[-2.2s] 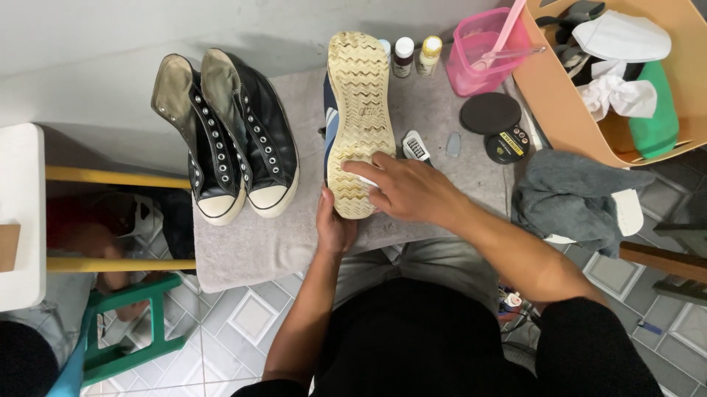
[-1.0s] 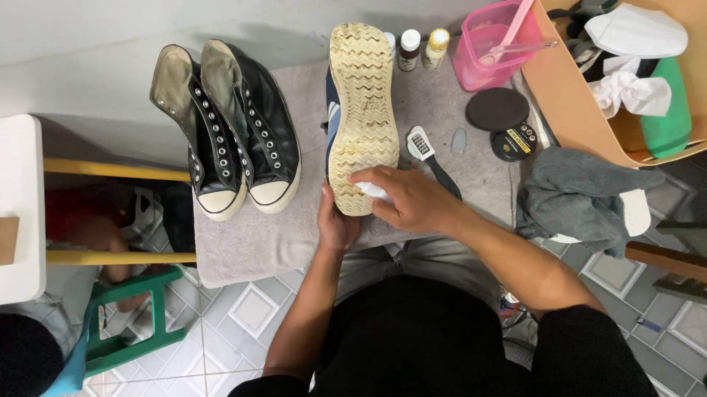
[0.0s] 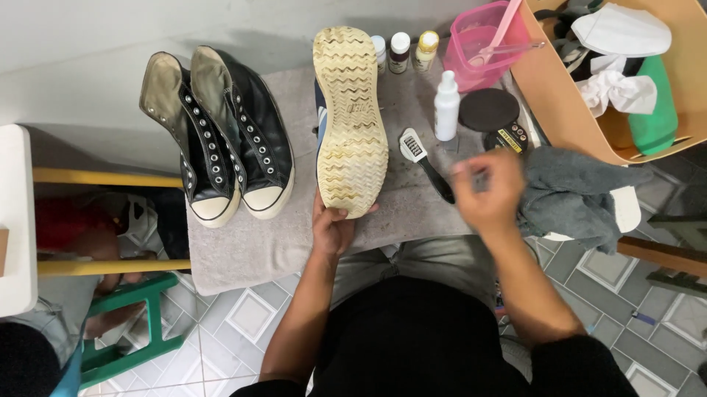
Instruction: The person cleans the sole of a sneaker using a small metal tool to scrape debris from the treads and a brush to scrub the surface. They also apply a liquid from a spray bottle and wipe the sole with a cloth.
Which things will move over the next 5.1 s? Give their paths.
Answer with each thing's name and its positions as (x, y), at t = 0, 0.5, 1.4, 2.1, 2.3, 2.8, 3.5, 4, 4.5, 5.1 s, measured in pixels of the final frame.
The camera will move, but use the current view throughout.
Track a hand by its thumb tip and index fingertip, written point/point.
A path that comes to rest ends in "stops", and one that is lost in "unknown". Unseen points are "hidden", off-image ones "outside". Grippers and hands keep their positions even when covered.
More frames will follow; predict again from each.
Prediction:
white brush with black handle: (424, 162) (437, 153) (353, 191) (352, 186) (359, 196) (355, 202) (336, 201) (336, 187) (350, 172) (383, 153)
left hand: (344, 215)/(336, 172) (365, 210)/(339, 175) (371, 209)/(354, 179) (374, 205)/(354, 177) (359, 207)/(332, 175) (370, 214)/(337, 176) (372, 210)/(353, 182) (376, 209)/(350, 175) (372, 209)/(340, 171) (367, 208)/(337, 173)
right hand: (458, 165)/(467, 166) (443, 169)/(437, 164) (369, 196)/(365, 191) (367, 197)/(370, 191) (374, 204)/(377, 198) (371, 208)/(383, 210) (358, 200)/(364, 201) (353, 185)/(367, 190) (365, 176)/(372, 178) (393, 156)/(402, 156)

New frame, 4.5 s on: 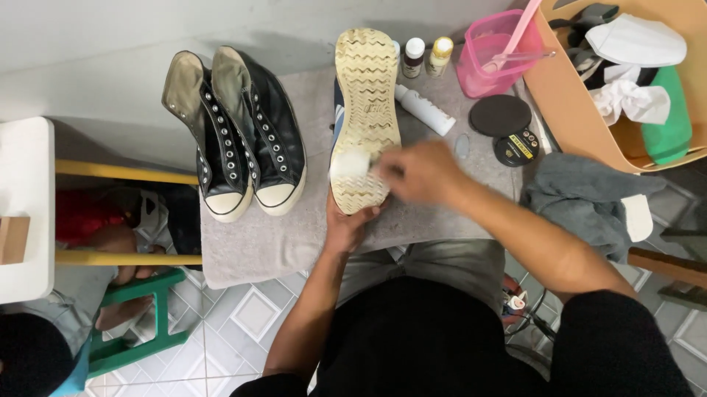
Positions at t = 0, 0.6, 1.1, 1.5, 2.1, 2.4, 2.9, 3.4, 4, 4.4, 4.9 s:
blue sneaker with cream sole: (366, 119) (365, 118) (362, 116) (361, 117) (360, 114) (361, 107) (361, 108) (365, 111) (365, 113) (325, 109) (289, 70)
white brush with black handle: (370, 164) (402, 147) (411, 161) (411, 163) (398, 176) (381, 210) (384, 208) (392, 188) (406, 176) (446, 144) (448, 145)
black metal thread snips: hidden hidden hidden hidden hidden hidden hidden hidden hidden (378, 102) (408, 70)
left hand: (383, 208)/(353, 170) (378, 207)/(350, 171) (376, 204)/(349, 167) (369, 206)/(347, 170) (340, 181)/(343, 160) (326, 176)/(348, 161) (324, 170)/(352, 156) (322, 176)/(349, 160) (323, 171)/(350, 154) (309, 177)/(312, 155) (356, 192)/(302, 127)
right hand: (378, 174)/(385, 178) (406, 156)/(415, 156) (411, 172)/(421, 174) (417, 170)/(425, 174) (401, 183)/(414, 195) (384, 218)/(398, 223) (388, 214)/(400, 222) (394, 192)/(411, 205) (404, 186)/(417, 188) (454, 156)/(463, 141) (348, 113)/(347, 96)

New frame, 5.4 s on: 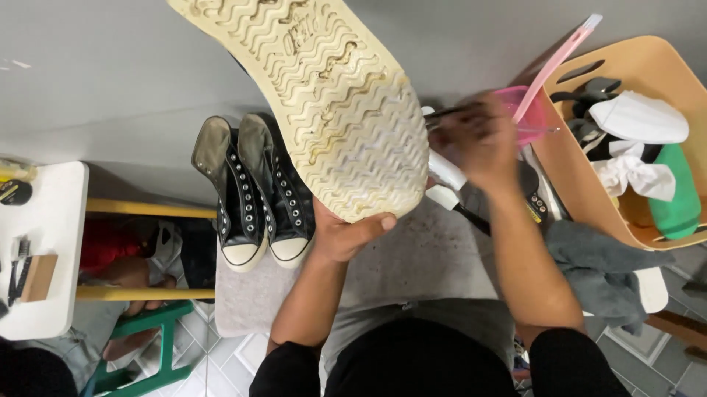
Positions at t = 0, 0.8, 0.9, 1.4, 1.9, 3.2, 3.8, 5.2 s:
blue sneaker with cream sole: (320, 83) (301, 76) (302, 78) (285, 84) (283, 83) (276, 94) (266, 99) (316, 78)
black metal thread snips: (455, 111) (475, 194) (475, 198) (484, 212) (488, 207) (480, 210) (487, 204) (576, 141)
left hand: (406, 219)/(360, 130) (423, 198)/(419, 165) (425, 207)/(421, 172) (425, 223)/(410, 188) (425, 225)/(400, 193) (423, 216)/(403, 192) (427, 205)/(421, 198) (421, 223)/(404, 189)
right hand: (447, 116)/(456, 108) (441, 206)/(485, 195) (442, 210)/(474, 197) (452, 206)/(430, 192) (452, 220)/(490, 205) (454, 202)/(491, 209) (459, 206)/(511, 206) (572, 139)/(599, 131)

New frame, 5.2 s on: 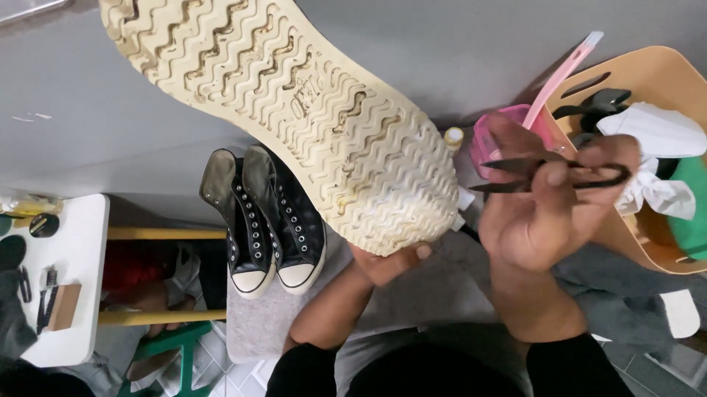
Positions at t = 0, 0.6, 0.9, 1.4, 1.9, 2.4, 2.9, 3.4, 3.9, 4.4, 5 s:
blue sneaker with cream sole: (307, 110) (368, 82) (322, 109) (290, 145) (293, 144) (285, 147) (287, 146) (289, 152) (291, 151) (292, 153) (298, 164)
black metal thread snips: (550, 175) (492, 168) (485, 185) (527, 238) (463, 256) (446, 251) (444, 247) (446, 243) (448, 239) (447, 238) (466, 245)
left hand: (420, 246)/(399, 214) (425, 228)/(343, 159) (328, 217)/(347, 132) (341, 211)/(316, 138) (357, 211)/(321, 143) (364, 219)/(319, 155) (359, 218)/(322, 152) (361, 225)/(325, 156) (364, 223)/(329, 160) (363, 224)/(324, 157) (374, 232)/(334, 166)
right hand: (554, 169)/(582, 159) (488, 158)/(511, 156) (472, 175)/(506, 171) (502, 229)/(556, 231) (445, 259)/(428, 228) (421, 244)/(456, 252) (422, 243)/(452, 245) (418, 247)/(455, 239) (425, 236)/(459, 234) (425, 241)/(456, 238) (439, 233)/(435, 232)

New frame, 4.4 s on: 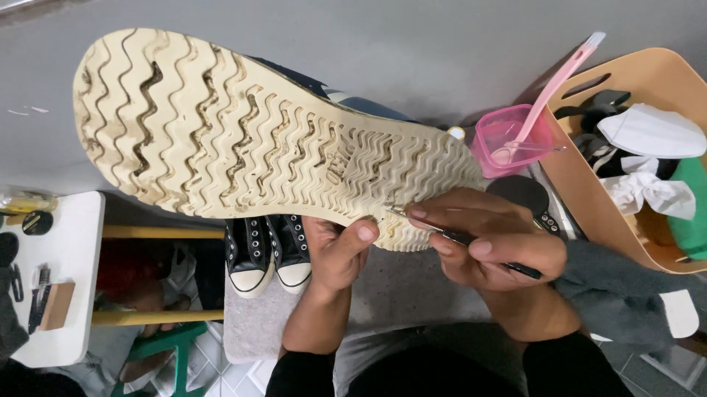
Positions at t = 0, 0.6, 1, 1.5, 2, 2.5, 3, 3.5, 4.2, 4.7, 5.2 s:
blue sneaker with cream sole: (300, 151) (306, 163) (306, 166) (306, 166) (308, 166) (308, 169) (308, 151) (332, 152) (344, 135) (335, 136) (336, 137)
black metal thread snips: (464, 239) (478, 247) (478, 248) (479, 250) (476, 251) (482, 251) (542, 264) (444, 253) (445, 237) (456, 257) (446, 264)
left hand: (372, 224)/(332, 156) (383, 233)/(341, 165) (387, 236)/(347, 170) (386, 238)/(354, 179) (387, 237)/(354, 174) (383, 239)/(345, 171) (382, 225)/(341, 163) (397, 240)/(384, 214) (395, 223)/(369, 222) (386, 224)/(349, 234) (382, 225)/(364, 219)
right hand: (439, 242)/(475, 239) (451, 234)/(446, 233) (450, 248)/(503, 240) (452, 250)/(433, 221) (446, 246)/(428, 228) (454, 255)/(437, 228) (512, 249)/(541, 243) (423, 209)/(413, 201) (417, 209)/(425, 210) (423, 233)/(424, 230) (410, 226)/(409, 216)

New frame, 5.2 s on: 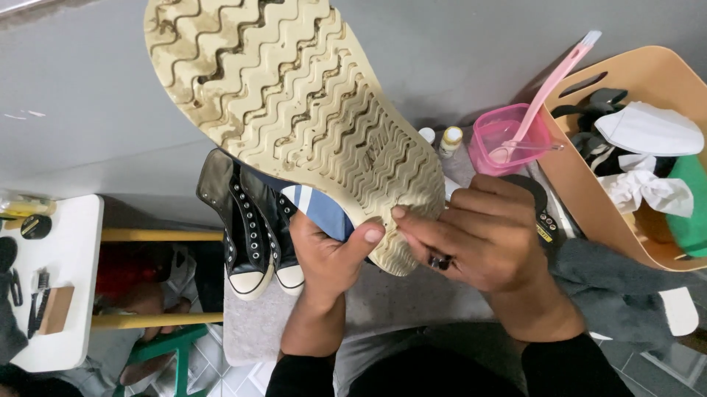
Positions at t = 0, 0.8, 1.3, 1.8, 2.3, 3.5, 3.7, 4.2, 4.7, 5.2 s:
blue sneaker with cream sole: (329, 135) (314, 137) (316, 141) (334, 170) (331, 165) (310, 161) (313, 162) (325, 159) (313, 158) (301, 142)
black metal thread snips: (440, 260) (472, 242) (487, 237) (494, 247) (494, 247) (503, 232) (470, 257) (496, 253) (491, 253) (485, 249)
left hand: (375, 223)/(359, 217) (364, 224)/(354, 186) (368, 227)/(349, 173) (400, 253)/(344, 187) (388, 245)/(334, 174) (374, 248)/(353, 204) (374, 247)/(351, 200) (379, 246)/(355, 195) (371, 243)/(348, 188) (351, 231)/(341, 196)
right hand: (403, 223)/(402, 213) (436, 237)/(449, 224) (460, 234)/(473, 226) (468, 235)/(483, 222) (467, 234)/(485, 223) (483, 215)/(497, 207) (433, 241)/(450, 233) (467, 235)/(479, 228) (459, 236)/(473, 231) (452, 222)/(465, 217)

